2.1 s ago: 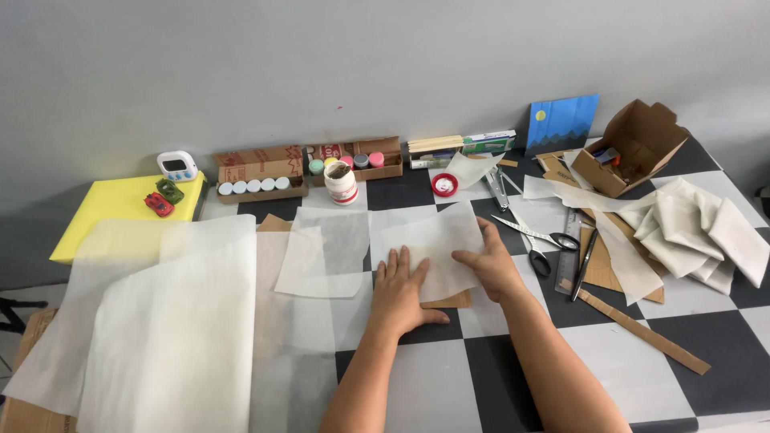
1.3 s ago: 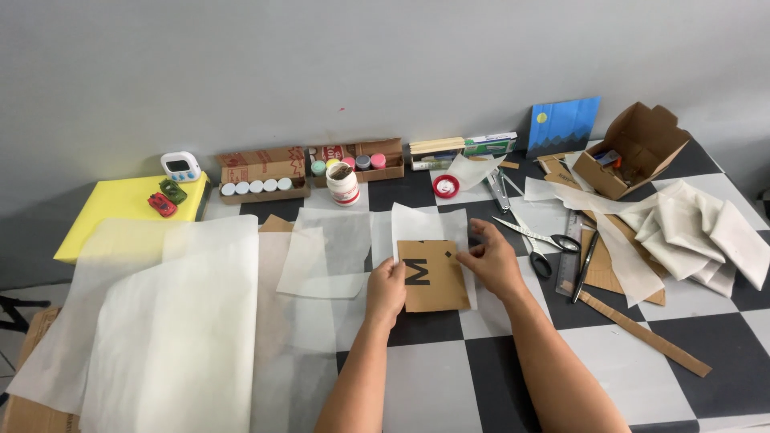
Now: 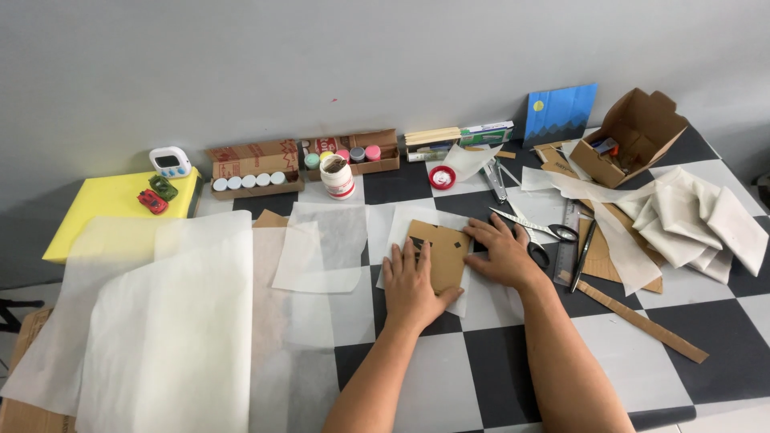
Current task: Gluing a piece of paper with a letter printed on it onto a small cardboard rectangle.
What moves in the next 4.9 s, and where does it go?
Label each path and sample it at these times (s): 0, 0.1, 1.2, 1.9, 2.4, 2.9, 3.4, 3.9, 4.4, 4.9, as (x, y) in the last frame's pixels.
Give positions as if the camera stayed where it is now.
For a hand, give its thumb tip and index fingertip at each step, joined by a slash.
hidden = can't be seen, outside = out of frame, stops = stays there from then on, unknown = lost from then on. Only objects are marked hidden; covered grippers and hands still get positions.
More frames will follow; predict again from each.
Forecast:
cardboard rectangle with letter M: (434, 257) (433, 257) (427, 248) (425, 243) (425, 244) (424, 244) (424, 243) (419, 244) stops
small white paper sheet: (430, 256) (429, 257) (422, 249) (424, 243) (423, 244) (423, 244) (422, 243) (415, 244) stops
left hand: (460, 295)/(426, 244) (459, 292)/(424, 244) (434, 282)/(423, 251) (427, 281)/(432, 262) (433, 282)/(430, 264) (435, 271)/(431, 254) (433, 269)/(430, 253) (435, 268)/(432, 253) (441, 270)/(446, 244) (431, 258)/(446, 245)
right hand: (465, 260)/(465, 231) (466, 262)/(468, 224) (473, 238)/(471, 220) (469, 242)/(474, 238) (467, 256)/(468, 239) (467, 259)/(467, 238) (466, 260)/(465, 239) (449, 260)/(448, 243) (446, 277)/(449, 258) (464, 253)/(457, 246)

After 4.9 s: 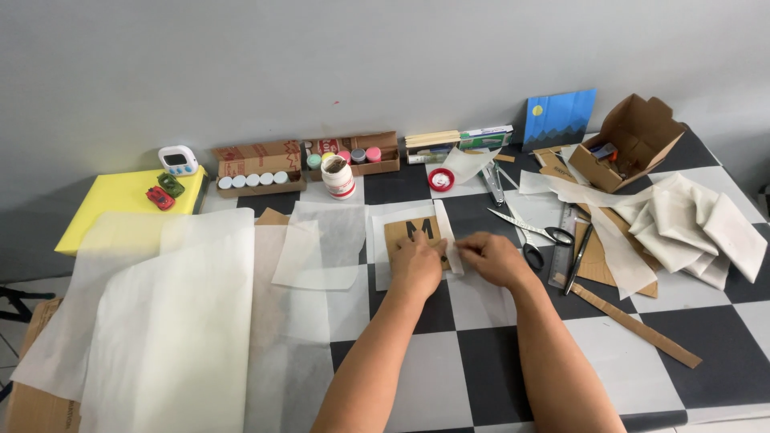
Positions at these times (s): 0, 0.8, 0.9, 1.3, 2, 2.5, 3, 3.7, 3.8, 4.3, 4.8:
small white paper sheet: (415, 247) (414, 248) (415, 249) (416, 247) (416, 245) (394, 238) (415, 242) (425, 244) stops
small cardboard glue spreader: (336, 165) (336, 165) (336, 165) (336, 165) (336, 165) (337, 164) (362, 157) (473, 216) (472, 216) (459, 220) (459, 219)
left hand: (430, 258)/(446, 246) (433, 257)/(440, 246) (437, 256)/(441, 250) (444, 264)/(442, 247) (443, 259)/(445, 245) (436, 256)/(437, 235) (431, 251)/(435, 232) (443, 261)/(437, 238) stops
right hand: (462, 254)/(456, 247) (453, 262)/(438, 214) (456, 270)/(441, 214) (455, 277)/(441, 212) (455, 275)/(443, 212) (333, 172)/(345, 151) (374, 143)/(374, 140) (481, 216)/(481, 206) (479, 215)/(478, 205) (463, 226)/(455, 219) (466, 220)/(457, 217)

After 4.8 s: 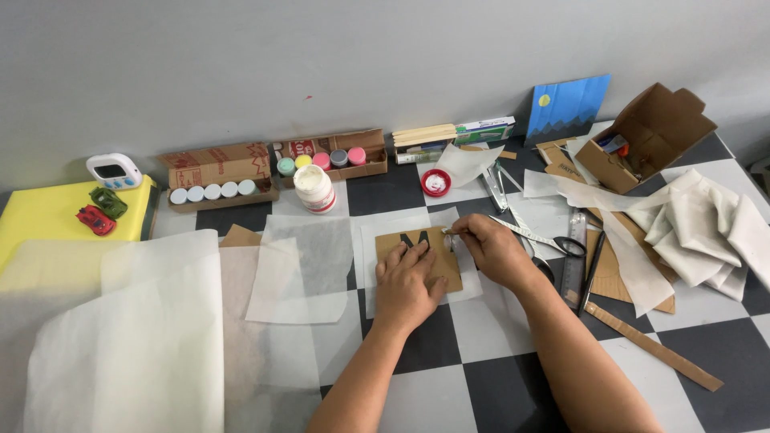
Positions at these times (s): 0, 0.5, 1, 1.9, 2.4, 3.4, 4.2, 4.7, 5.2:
small cardboard glue spreader: (456, 235) (463, 278) (472, 260) (461, 226) (460, 273) (462, 233) (453, 232) (474, 291) (463, 282)
right hand: (463, 236)/(453, 232) (476, 282)/(467, 285) (473, 253)/(474, 241) (466, 226)/(466, 220) (464, 269)/(465, 266) (466, 234)/(464, 231) (459, 229)/(457, 225) (470, 284)/(471, 282) (470, 286)/(465, 278)

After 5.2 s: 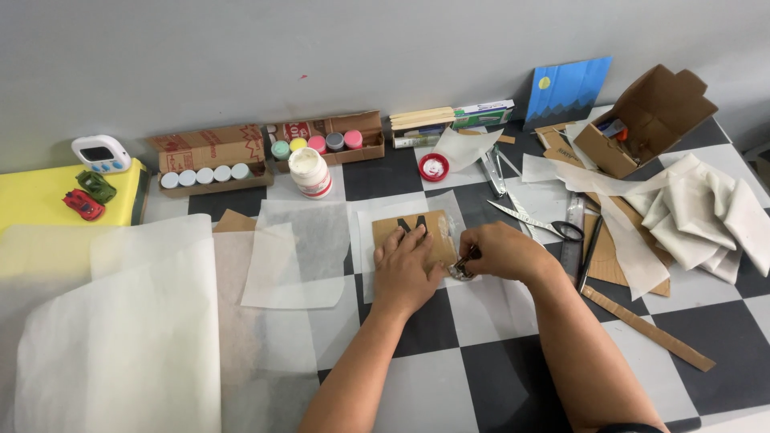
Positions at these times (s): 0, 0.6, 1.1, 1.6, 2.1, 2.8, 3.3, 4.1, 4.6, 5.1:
small white paper sheet: (416, 247) (416, 246) (416, 246) (416, 246) (416, 246) (400, 243) (400, 244) (417, 247) stops
small cardboard glue spreader: (462, 267) (465, 234) (462, 247) (446, 208) (459, 242) (306, 158) (316, 161) (375, 227) (373, 228) (375, 234)
left hand: (439, 267)/(429, 239) (442, 278)/(429, 240) (438, 278)/(430, 240) (442, 278)/(429, 240) (441, 277)/(430, 241) (433, 265)/(429, 257) (433, 265)/(432, 253) (434, 269)/(439, 256) (433, 274)/(440, 244) (435, 273)/(441, 249)
right hand: (469, 271)/(464, 263) (469, 236)/(464, 228) (470, 251)/(466, 245) (460, 209)/(455, 213) (468, 249)/(457, 246) (314, 149)/(304, 155) (326, 150)/(321, 146) (386, 229)/(375, 229) (389, 228)/(377, 230) (398, 237)/(389, 242)

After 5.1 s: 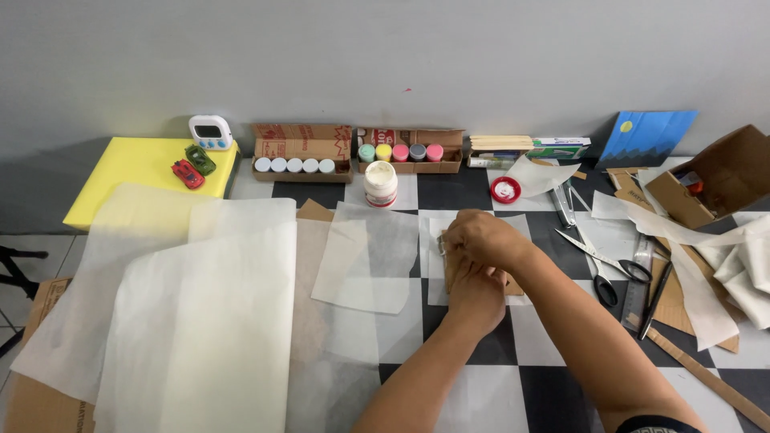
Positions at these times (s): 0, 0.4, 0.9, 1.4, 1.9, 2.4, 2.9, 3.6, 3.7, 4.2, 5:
small cardboard glue spreader: (443, 243) (446, 240) (443, 256) (446, 257) (443, 232) (450, 225) (449, 273) (445, 280) (450, 283) (445, 265) (531, 234)
left hand: (493, 290)/(502, 268) (496, 287)/(503, 267) (494, 286)/(499, 285) (493, 288)/(496, 286) (496, 286)/(504, 272) (497, 289)/(504, 260) (494, 289)/(496, 298) (492, 286)/(494, 295) (495, 285)/(498, 295) (495, 284)/(499, 293) (495, 289)/(511, 265)
right hand: (465, 249)/(456, 252) (466, 249)/(459, 251) (458, 256)/(454, 264) (460, 257)/(456, 264) (456, 241)/(450, 242) (460, 226)/(449, 219) (461, 274)/(447, 276) (467, 285)/(456, 292) (470, 281)/(459, 290) (461, 274)/(460, 269) (537, 246)/(527, 237)

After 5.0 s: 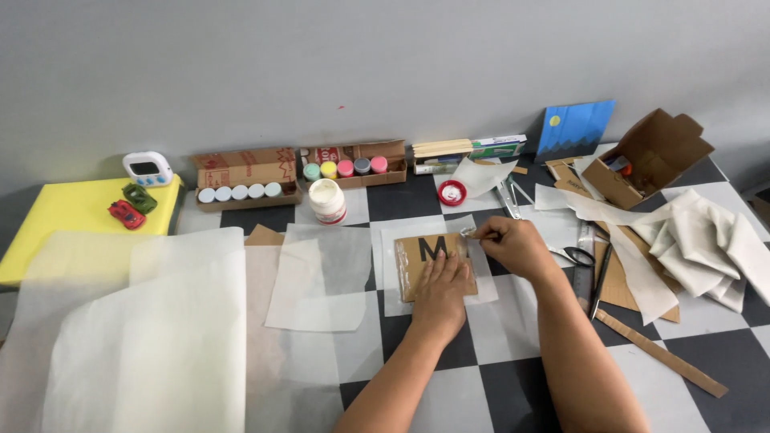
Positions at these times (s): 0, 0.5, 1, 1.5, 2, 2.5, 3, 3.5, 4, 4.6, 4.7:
cardboard rectangle with letter M: (436, 266) (436, 266) (436, 266) (435, 266) (436, 266) (436, 267) (415, 272) (437, 263) stops
small white paper sheet: (437, 265) (438, 265) (438, 265) (437, 265) (437, 265) (437, 266) (403, 270) (438, 262) stops
small cardboard glue spreader: (479, 235) (470, 258) (488, 290) (478, 276) (471, 238) (434, 203) (323, 191) (385, 212) (416, 234) (401, 241) (408, 238)
left hand: (452, 294)/(465, 267) (449, 291)/(453, 248) (448, 293)/(448, 243) (449, 292)/(452, 243) (446, 293)/(452, 245) (454, 291)/(457, 257) stops
right hand: (486, 246)/(476, 238) (490, 271)/(477, 271) (492, 295)/(484, 293) (478, 265)/(481, 265) (478, 237)/(478, 233) (442, 209)/(434, 201) (328, 189)/(318, 189) (394, 214)/(381, 211) (434, 239)/(417, 239) (412, 244)/(402, 242) (425, 244)/(415, 243)

